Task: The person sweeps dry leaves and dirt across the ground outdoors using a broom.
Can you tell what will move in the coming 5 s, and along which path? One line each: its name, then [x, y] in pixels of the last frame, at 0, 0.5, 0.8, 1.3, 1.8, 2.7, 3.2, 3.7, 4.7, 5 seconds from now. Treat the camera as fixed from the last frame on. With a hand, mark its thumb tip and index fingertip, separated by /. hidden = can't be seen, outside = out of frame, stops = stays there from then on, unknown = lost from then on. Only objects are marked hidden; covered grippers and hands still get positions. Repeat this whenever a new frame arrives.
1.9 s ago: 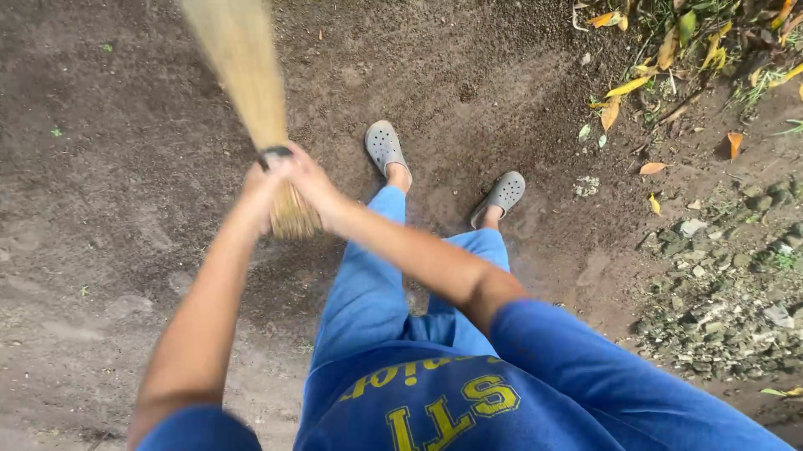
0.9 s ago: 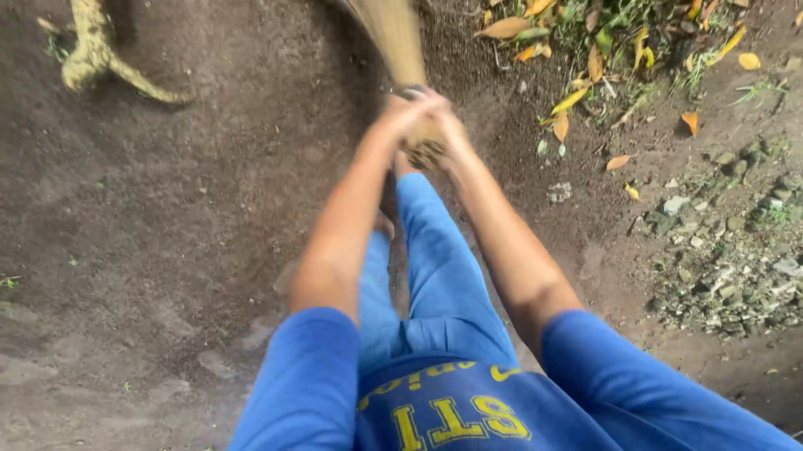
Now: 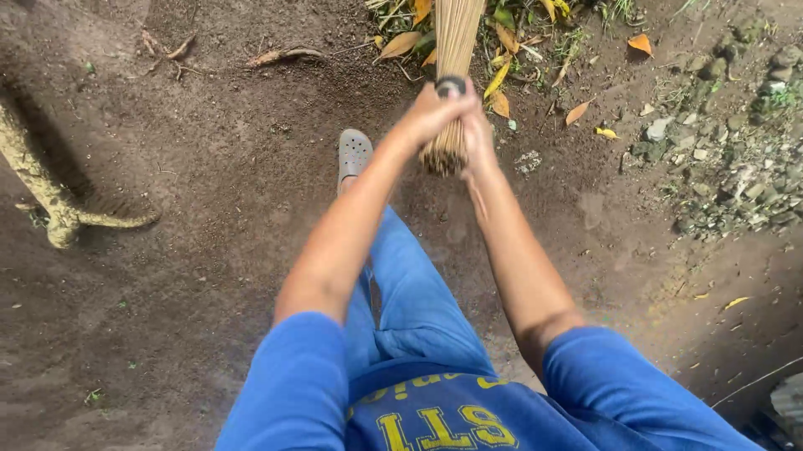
stick broom: [454, 56] [439, 96] [444, 171] [508, 179] [515, 194] [543, 238] [620, 230] [595, 209] [669, 186] [669, 147]
left hand: [472, 105]/[463, 102] [464, 136]/[459, 135] [471, 229]/[454, 213] [529, 211]/[518, 199] [525, 170]/[521, 170] [583, 257]/[573, 250] [656, 270]/[633, 250] [598, 236]/[587, 240] [648, 236]/[622, 221] [673, 200]/[641, 187]
right hand: [460, 92]/[463, 77] [446, 129]/[442, 116] [456, 216]/[463, 184] [503, 203]/[515, 174] [512, 171]/[501, 164] [573, 250]/[563, 236] [636, 267]/[630, 241] [555, 227]/[541, 224] [642, 233]/[637, 213] [640, 193]/[642, 175]

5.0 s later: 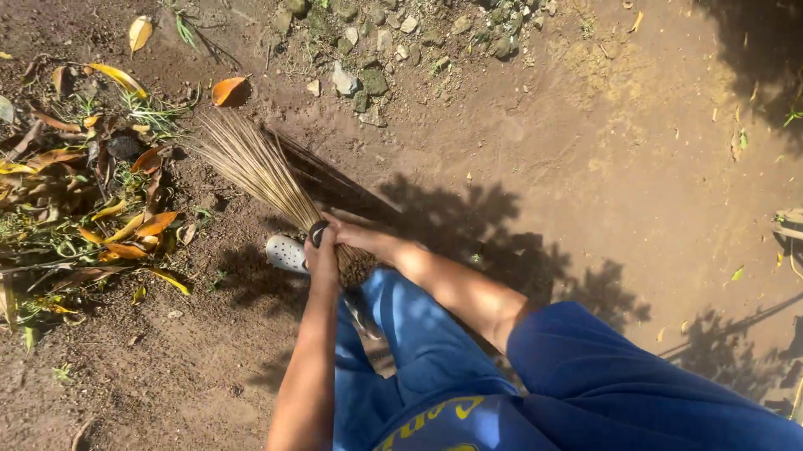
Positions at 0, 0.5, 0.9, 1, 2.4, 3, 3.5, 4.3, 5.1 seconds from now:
stick broom: [284, 194] [219, 166] [360, 20] [347, 13] [171, 69] [169, 67] [118, 129] [146, 173] outside
pile of dry leaves: [82, 194] [9, 202] [36, 239] stops
left hand: [333, 227]/[324, 227] [260, 198]/[257, 204] [367, 57]/[342, 73] [361, 36]/[338, 58] [270, 87]/[245, 112] [213, 73]/[187, 97] [172, 124]/[166, 151] [176, 182]/[209, 179] outside/[56, 5]
right hand: [326, 236]/[317, 214] [275, 210]/[265, 180] [360, 66]/[360, 65] [358, 48]/[352, 58] [274, 113]/[241, 78] [202, 95]/[189, 54] [176, 140]/[148, 109] [198, 179]/[195, 161] outside

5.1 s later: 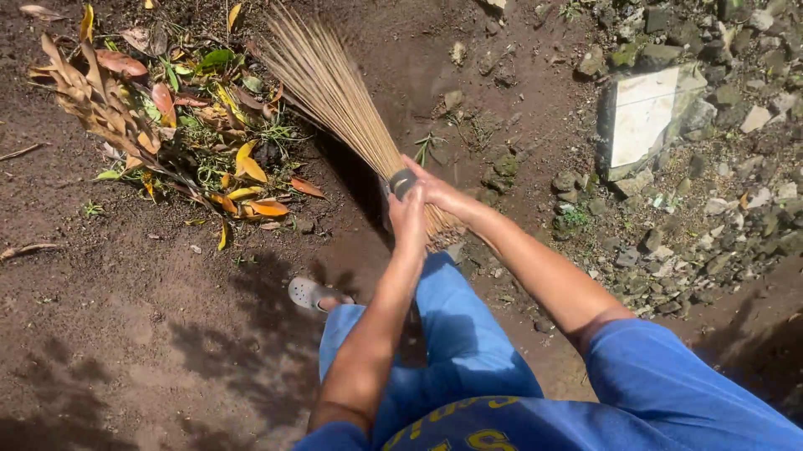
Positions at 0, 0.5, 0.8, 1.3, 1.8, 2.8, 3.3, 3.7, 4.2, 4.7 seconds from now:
stick broom: [358, 129] [356, 35] [298, 110] [340, 185] [299, 225] [332, 327] [373, 307] [382, 370] outside outside
pile of dry leaves: [182, 119] [182, 119] [182, 119] [182, 119] [214, 154] [203, 149] stops
left hand: [421, 186]/[401, 186] [330, 3]/[335, 17] [367, 149]/[366, 149] [374, 234]/[377, 229] [316, 274]/[330, 270] [346, 372]/[354, 363] [377, 354]/[381, 344] [409, 427]/[403, 406] outside outside
right hand: [404, 198]/[407, 153] [321, 10]/[330, 23] [357, 156]/[349, 119] [373, 238]/[375, 211] [330, 261]/[328, 232] [336, 350]/[342, 323] [365, 334]/[375, 310] [383, 406]/[384, 370] outside outside

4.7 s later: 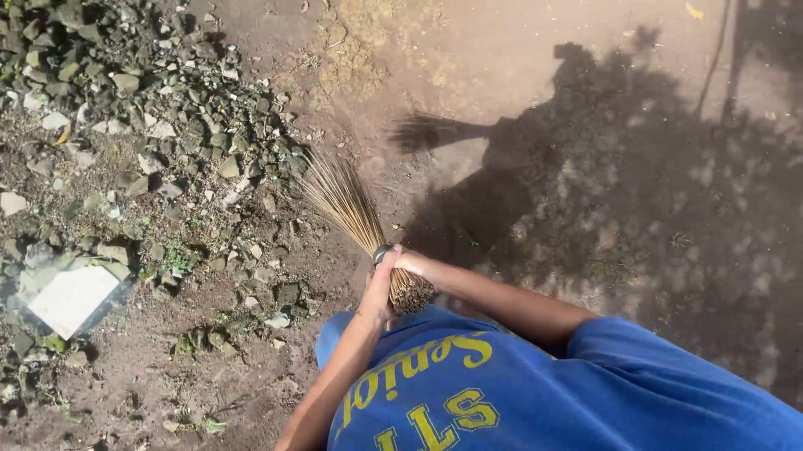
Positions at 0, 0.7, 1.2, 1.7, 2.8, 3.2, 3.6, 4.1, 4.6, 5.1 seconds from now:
stick broom: [361, 225] [423, 110] [393, 5] outside outside outside outside outside [231, 1] outside
left hand: [395, 248]/[400, 253] [437, 129]/[441, 140] [408, 9]/[412, 27] outside outside outside outside outside outside/[247, 12] outside
right hand: [382, 264]/[377, 270] [419, 152]/[415, 148] [398, 49]/[397, 50] outside outside outside outside outside outside/[257, 3] outside

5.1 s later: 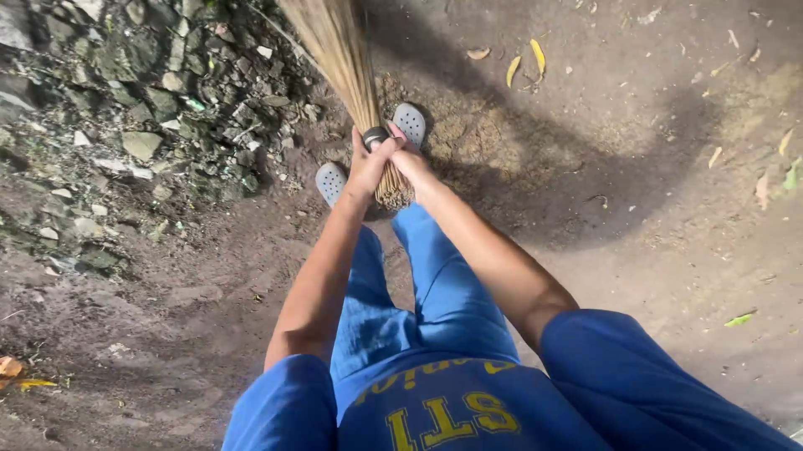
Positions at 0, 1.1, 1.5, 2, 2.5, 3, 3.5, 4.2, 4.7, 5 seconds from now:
stick broom: [360, 98] [462, 76] [487, 54] outside outside outside outside outside outside outside
left hand: [393, 149]/[357, 126] [475, 149]/[436, 109] [480, 136]/[447, 95] [359, 15]/outside [129, 55]/[68, 4] outside outside outside outside outside
right hand: [380, 142]/[384, 121] [463, 148]/[476, 116] [471, 122]/[487, 102] [328, 16]/outside [165, 91]/[186, 10] outside outside outside outside outside

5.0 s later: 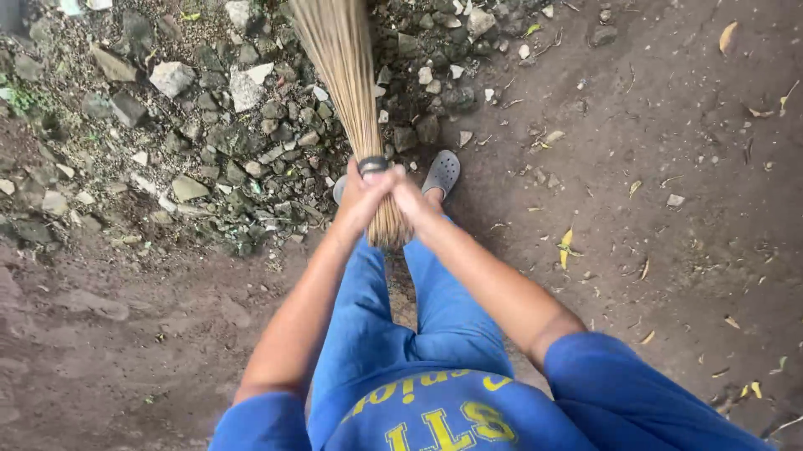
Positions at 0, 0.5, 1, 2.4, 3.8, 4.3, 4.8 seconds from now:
stick broom: [359, 115] [471, 66] [513, 73] [605, 162] [596, 148] [609, 6] outside
left hand: [398, 171]/[377, 150] [493, 93]/[462, 79] [519, 107]/[502, 99] [587, 188]/[573, 179] [587, 201]/[573, 182] [620, 50]/[586, 25] outside
right hand: [378, 189]/[376, 184] [466, 114]/[447, 117] [491, 119]/[483, 117] [571, 176]/[561, 174] [568, 190]/[558, 192] [592, 43]/[569, 45] outside

